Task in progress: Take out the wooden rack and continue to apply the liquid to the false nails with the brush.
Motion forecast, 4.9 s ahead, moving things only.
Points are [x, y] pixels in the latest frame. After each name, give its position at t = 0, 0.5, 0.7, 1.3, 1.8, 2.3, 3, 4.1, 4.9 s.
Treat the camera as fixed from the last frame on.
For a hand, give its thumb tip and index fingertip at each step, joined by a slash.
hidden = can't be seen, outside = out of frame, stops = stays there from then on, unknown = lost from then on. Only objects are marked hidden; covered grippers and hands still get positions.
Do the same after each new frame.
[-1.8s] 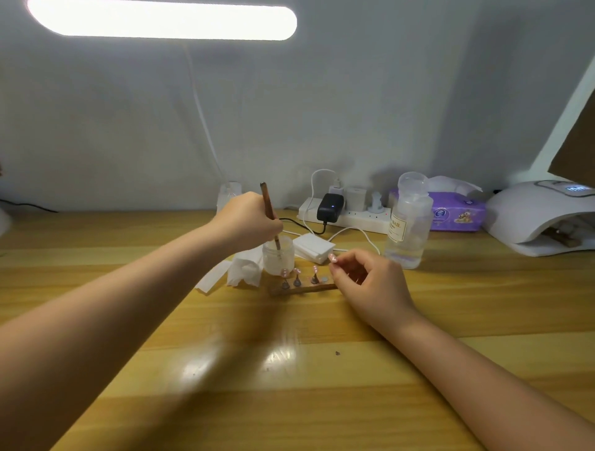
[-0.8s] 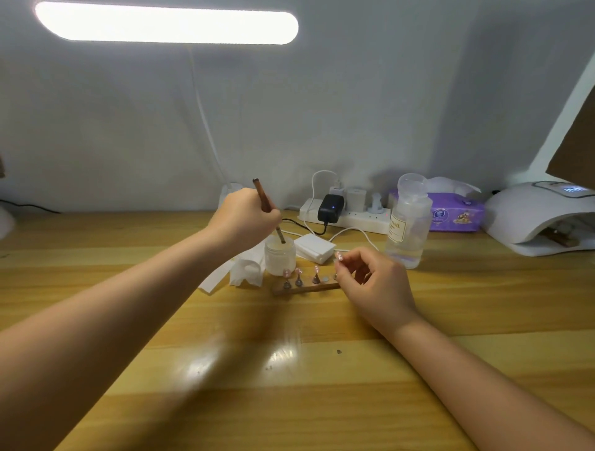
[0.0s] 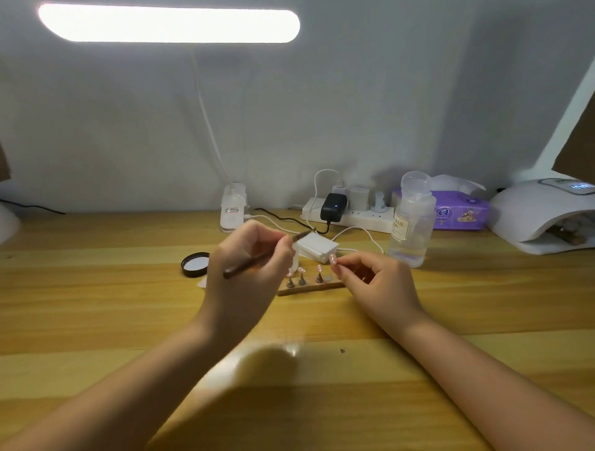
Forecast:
brown-handled nail brush: [267, 255] [283, 299] [281, 298] [280, 296] [279, 294] [274, 290] [274, 290] [281, 296] [281, 303]
left hand: [289, 241]/[292, 242] [304, 280]/[311, 270] [302, 280]/[310, 272] [301, 282]/[309, 270] [299, 279]/[308, 268] [293, 275]/[303, 267] [293, 274]/[302, 269] [302, 282]/[310, 268] [301, 287]/[316, 280]

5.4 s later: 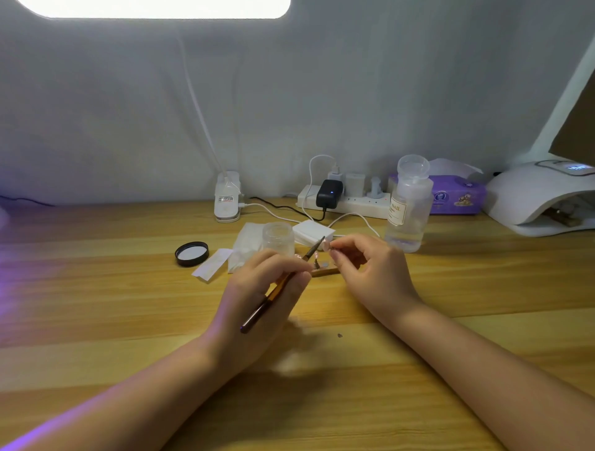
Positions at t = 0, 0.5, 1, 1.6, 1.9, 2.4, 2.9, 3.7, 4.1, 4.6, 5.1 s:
brown-handled nail brush: [283, 285] [288, 293] [283, 289] [276, 286] [272, 282] [277, 281] [271, 279] [280, 284] [271, 286] stops
left hand: [309, 271]/[315, 265] [304, 281]/[310, 270] [303, 276]/[310, 266] [300, 273]/[310, 263] [300, 268]/[304, 262] [298, 272]/[307, 260] [292, 267]/[300, 260] [299, 273]/[308, 260] [295, 269]/[302, 262] stops

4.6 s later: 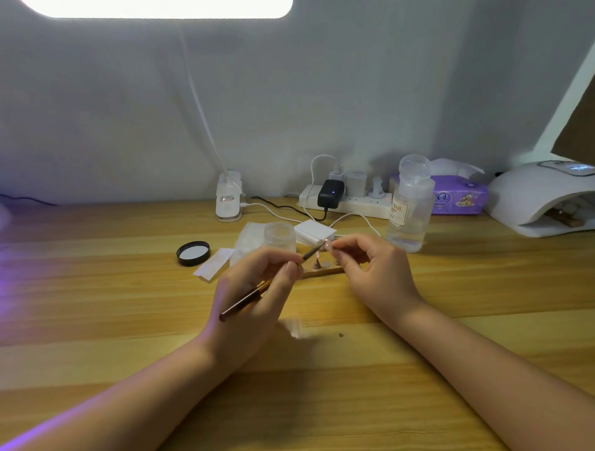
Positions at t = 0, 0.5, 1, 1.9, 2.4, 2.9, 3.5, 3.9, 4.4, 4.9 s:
brown-handled nail brush: [272, 280] [274, 283] [274, 283] [275, 274] [286, 284] [285, 282] [266, 260] [267, 261] [270, 262] [272, 264]
pink false nail on metal stand: [329, 245] [328, 247] [326, 247] [329, 244] [329, 245] [330, 246] [335, 243] [330, 248] [330, 257] [331, 259]
left hand: [293, 265]/[303, 259] [293, 269]/[305, 263] [296, 268]/[308, 261] [297, 267]/[304, 256] [304, 274]/[311, 258] [302, 272]/[314, 259] [283, 253]/[291, 239] [283, 253]/[292, 241] [287, 254]/[297, 240] [291, 256]/[298, 246]
right hand: [336, 251]/[330, 244] [335, 252]/[328, 244] [335, 253]/[327, 245] [336, 250]/[330, 244] [336, 251]/[329, 243] [336, 250]/[329, 243] [334, 252]/[332, 249] [327, 253]/[326, 253] [326, 257]/[326, 260] [340, 256]/[344, 258]

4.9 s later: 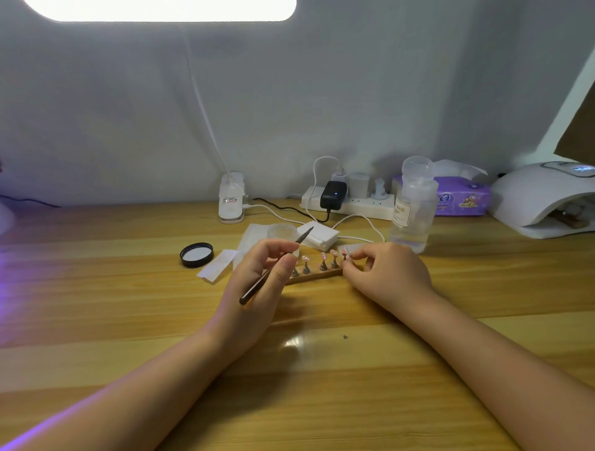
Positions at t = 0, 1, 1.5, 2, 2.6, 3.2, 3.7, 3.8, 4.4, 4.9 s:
brown-handled nail brush: [276, 266] [276, 268] [274, 268] [235, 197] [277, 206] [267, 189] [262, 186] [260, 185] [282, 266] [281, 257]
pink false nail on metal stand: [345, 255] [353, 249] [345, 250] [342, 248] [340, 248] [340, 248] [341, 247] [340, 246] [336, 246] [345, 207]
left hand: [295, 257]/[302, 247] [292, 260]/[302, 249] [291, 257]/[303, 249] [249, 196]/[260, 201] [284, 208]/[282, 220] [272, 187]/[273, 202] [267, 183]/[271, 198] [265, 182]/[268, 196] [299, 255]/[308, 244] [303, 244]/[308, 227]
right hand: [343, 258]/[347, 259] [349, 250]/[348, 253] [342, 253]/[342, 257] [340, 252]/[339, 257] [338, 251]/[336, 255] [338, 250]/[337, 255] [339, 250]/[337, 253] [338, 248]/[337, 250] [337, 252]/[334, 245] [348, 217]/[347, 203]

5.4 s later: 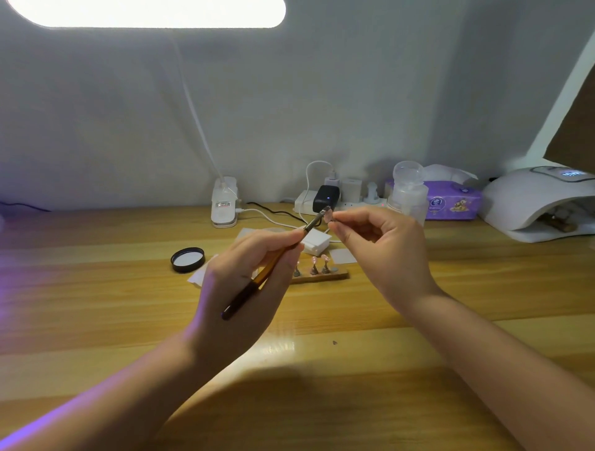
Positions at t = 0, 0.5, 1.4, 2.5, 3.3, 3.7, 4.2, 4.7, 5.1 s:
brown-handled nail brush: [275, 263] [274, 264] [277, 265] [276, 283] [265, 270] [269, 271] [269, 274] [275, 273] [278, 263]
left hand: [294, 251]/[300, 231] [292, 254]/[301, 237] [299, 251]/[304, 234] [296, 263]/[309, 255] [283, 254]/[299, 243] [289, 257]/[301, 244] [289, 259]/[303, 246] [296, 260]/[307, 249] [300, 257]/[307, 241]

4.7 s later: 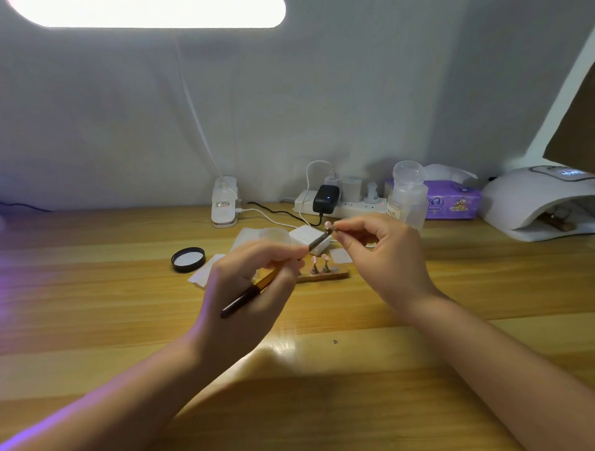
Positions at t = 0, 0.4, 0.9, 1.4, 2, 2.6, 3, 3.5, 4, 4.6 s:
brown-handled nail brush: [276, 272] [279, 262] [282, 270] [285, 273] [282, 283] [269, 270] [271, 264] [276, 271] [273, 279] [269, 273]
left hand: [296, 260]/[307, 248] [300, 256]/[308, 240] [296, 259]/[303, 240] [300, 259]/[312, 244] [298, 265]/[310, 257] [288, 255]/[300, 249] [290, 252]/[300, 237] [295, 256]/[305, 244] [290, 262]/[304, 252] [286, 257]/[301, 245]
right hand: [337, 232]/[332, 219] [339, 229]/[334, 214] [339, 226]/[334, 213] [339, 227]/[334, 214] [339, 229]/[334, 218] [337, 233]/[331, 220] [333, 235]/[327, 224] [334, 238]/[330, 225] [332, 242]/[326, 229] [328, 241]/[326, 230]

